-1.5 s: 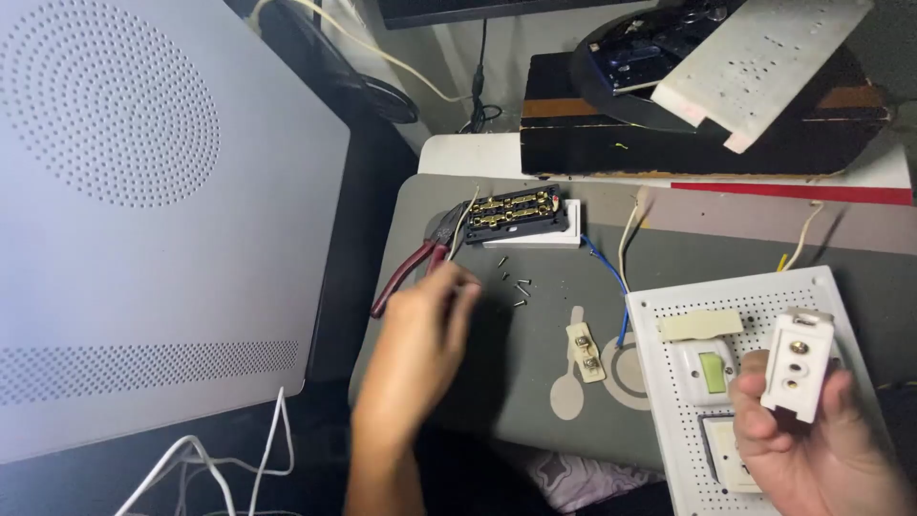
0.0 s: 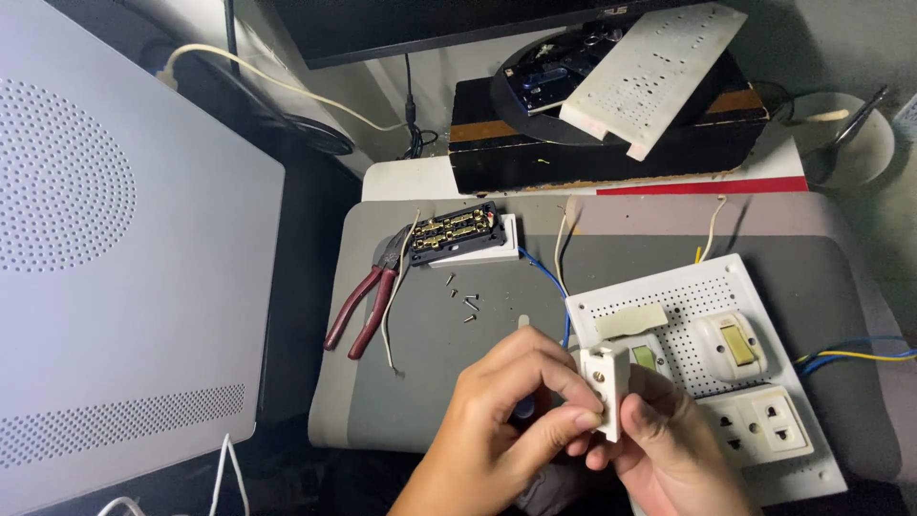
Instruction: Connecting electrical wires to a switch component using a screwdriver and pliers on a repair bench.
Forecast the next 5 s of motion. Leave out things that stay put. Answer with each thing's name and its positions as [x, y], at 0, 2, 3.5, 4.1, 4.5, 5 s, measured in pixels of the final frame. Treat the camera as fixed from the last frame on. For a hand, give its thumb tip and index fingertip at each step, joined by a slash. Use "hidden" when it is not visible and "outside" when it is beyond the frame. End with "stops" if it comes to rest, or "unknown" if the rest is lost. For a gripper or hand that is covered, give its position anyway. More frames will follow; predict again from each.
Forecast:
white fuse holder block: [603, 390] [572, 426] [660, 368] [671, 362] [648, 365] [651, 370]
black screwdriver with blue cap: [524, 410] [485, 476] [552, 407] [578, 402] [576, 405] [570, 407]
left hand: [595, 408]/[591, 408] [384, 483]/[417, 512] [533, 438]/[550, 395] [536, 414]/[558, 394] [541, 447]/[561, 412] [533, 442]/[558, 417]
right hand: [628, 405]/[597, 401] [593, 438]/[564, 430] [673, 387]/[683, 404] [684, 381]/[681, 392] [666, 381]/[671, 394] [667, 385]/[658, 387]

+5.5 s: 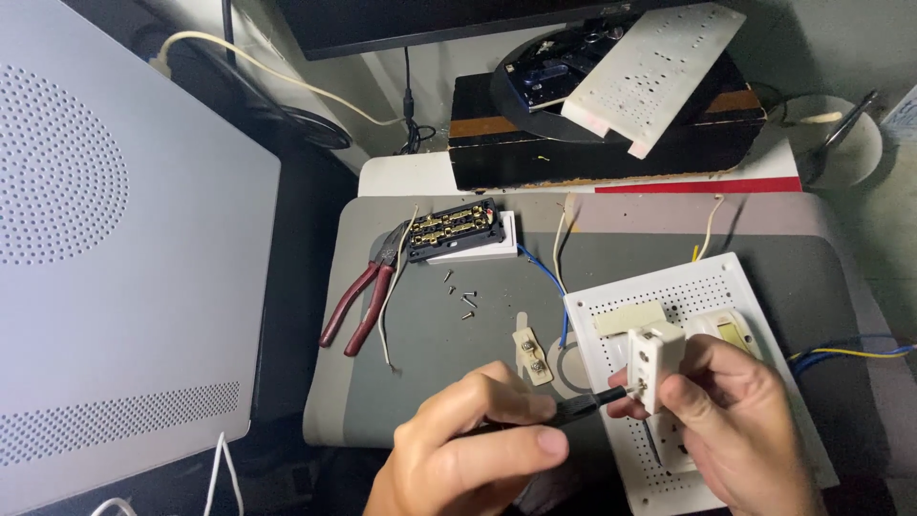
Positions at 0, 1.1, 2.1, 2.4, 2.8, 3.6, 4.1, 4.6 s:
white fuse holder block: [655, 365] [627, 377] [520, 312] [598, 340] [630, 371] [569, 443] [674, 367] [709, 394]
black screwdriver with blue cap: [562, 411] [436, 337] stops
white perforated board with switches and sockets: [696, 381] [696, 381] [742, 377] [737, 398] stops
blue wire: [552, 277] [552, 277] [552, 277] [552, 277] [552, 277] [528, 273] [584, 319] [605, 374]
left hand: [541, 454]/[557, 437] [609, 379]/[612, 352] [519, 319]/[527, 278] [603, 370]/[605, 312] [646, 426]/[618, 321] [537, 307]/[549, 274] [529, 303]/[538, 298] [568, 372]/[568, 373]
right hand: [669, 383]/[658, 381] [628, 380]/[645, 339] [722, 453]/[668, 369] [700, 457]/[663, 388] [646, 410]/[624, 343] [569, 474]/[589, 437] [657, 376]/[626, 346] [634, 396]/[669, 384]

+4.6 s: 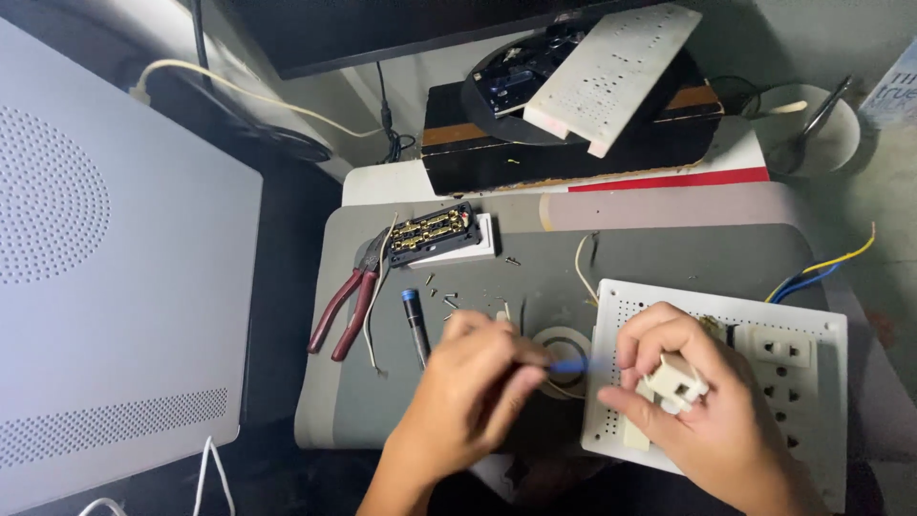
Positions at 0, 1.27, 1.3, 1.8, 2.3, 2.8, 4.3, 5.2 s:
white fuse holder block: [675, 383] [649, 390] [651, 383] [611, 389] [612, 393] [615, 393] [643, 422] [652, 434]
blue wire: [566, 367] [554, 370] [553, 370] [558, 400] [559, 404] [563, 412] [585, 410] [588, 422]
left hand: [536, 366]/[538, 368] [557, 377]/[549, 375] [554, 378]/[548, 376] [568, 402]/[562, 390] [567, 410]/[563, 386] [568, 424]/[567, 399] [582, 420]/[577, 408] [590, 428]/[579, 423]
right hand: [605, 388]/[638, 375] [584, 439]/[591, 343] [592, 438]/[593, 334] [625, 414]/[590, 374] [624, 419]/[610, 381] [625, 421]/[613, 384] [646, 444]/[672, 420] [617, 447]/[670, 417]

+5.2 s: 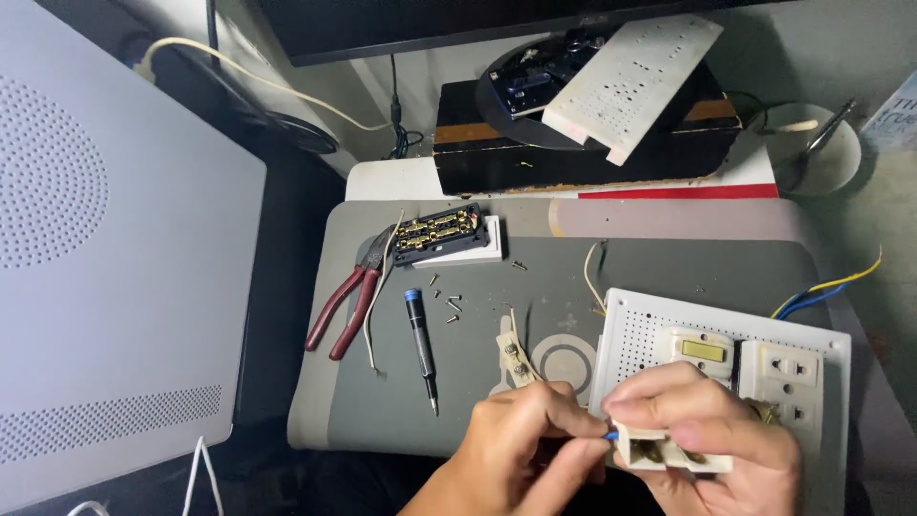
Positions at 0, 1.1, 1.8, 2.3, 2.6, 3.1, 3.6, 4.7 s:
white fuse holder block: [668, 449] [677, 442] [643, 436] [626, 438] [622, 455] [622, 447] [622, 463] [609, 452]
black screwdriver with blue cap: [423, 347] [423, 347] [420, 338] [354, 270] [347, 270] [353, 267] [358, 270] hidden
blue wire: [610, 436] [606, 441] [539, 422] [530, 423] [532, 420] [534, 424] [529, 428] [535, 416]
left hand: [604, 440]/[592, 434] [606, 463]/[615, 373] [429, 326]/[396, 338] [361, 269]/[354, 278] [347, 270]/[339, 270] [355, 267]/[332, 249] [360, 269]/[334, 248] [576, 493]/[590, 464]
right hand: [629, 460]/[687, 431] [605, 440]/[634, 376] [575, 421]/[595, 385] [559, 425]/[575, 381] [559, 414]/[572, 398] [559, 423]/[574, 387] [553, 434]/[581, 393] [586, 447]/[559, 400]

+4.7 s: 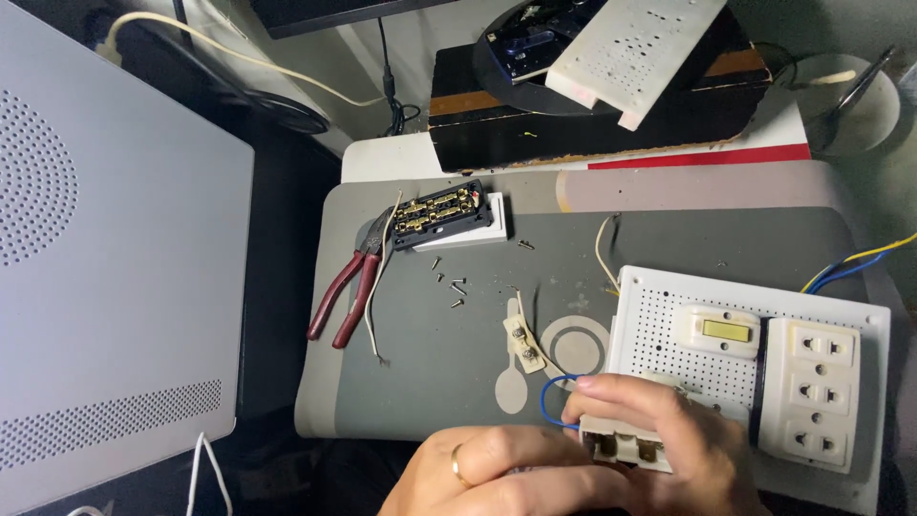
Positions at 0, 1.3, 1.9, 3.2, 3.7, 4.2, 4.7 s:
white fuse holder block: [626, 444] [641, 438] [637, 438] [660, 436] [661, 449] [666, 446] [682, 449]
black screwdriver with blue cap: hidden [545, 506] hidden [557, 435] [565, 485] [576, 470] [554, 456]
blue wire: [546, 407] [551, 384] [549, 384] [604, 421] [605, 426] [608, 430] [611, 434]
left hand: [591, 495]/[606, 463] [584, 500]/[597, 459] [578, 489]/[597, 461] [585, 429]/[584, 417] [578, 440]/[582, 443] [591, 467]/[576, 445] [584, 441]/[588, 416]
right hand: [601, 440]/[572, 390] [586, 439]/[596, 392] [588, 430]/[588, 392] [580, 431]/[609, 404] [607, 423]/[613, 416] [625, 462]/[648, 439] [593, 449]/[665, 442]

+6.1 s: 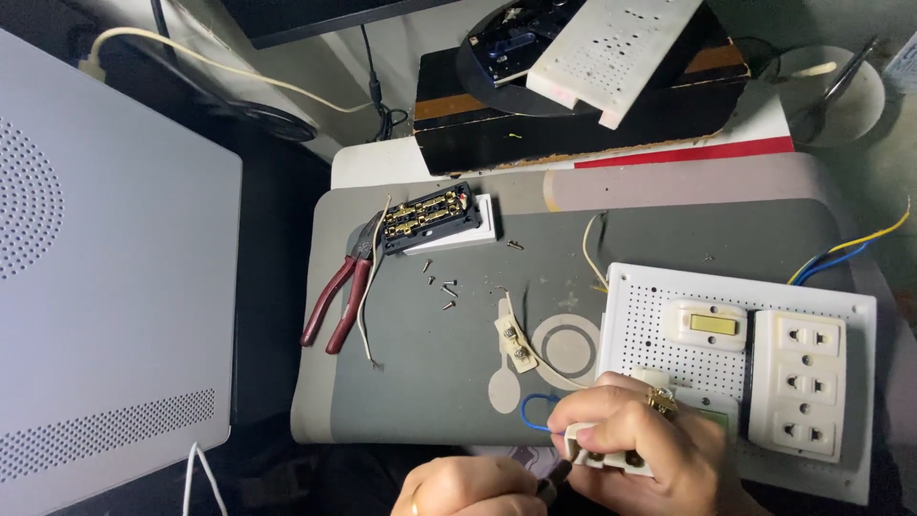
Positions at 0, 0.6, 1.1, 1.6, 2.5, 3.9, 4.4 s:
white fuse holder block: [609, 450] [618, 440] [616, 440] [616, 440] [637, 448] [626, 415] [622, 429]
black screwdriver with blue cap: [550, 486] [574, 477] [567, 470] [574, 470] [536, 499] [558, 446] [564, 449]
blue wire: [526, 413] [530, 404] [528, 404] [528, 402] [553, 403] [549, 386] [546, 388]
left hand: [532, 503]/outside [496, 480]/[547, 491] [525, 515]/[555, 502] outside/[593, 504] [588, 486]/[592, 456] [564, 508]/[564, 483] [581, 485]/[555, 501]
right hand: [569, 435]/[603, 453] [583, 430]/[602, 436] [577, 436]/[602, 432] [586, 430]/[604, 434] [579, 440]/[619, 440] [591, 412]/[607, 404] [586, 426]/[605, 413]

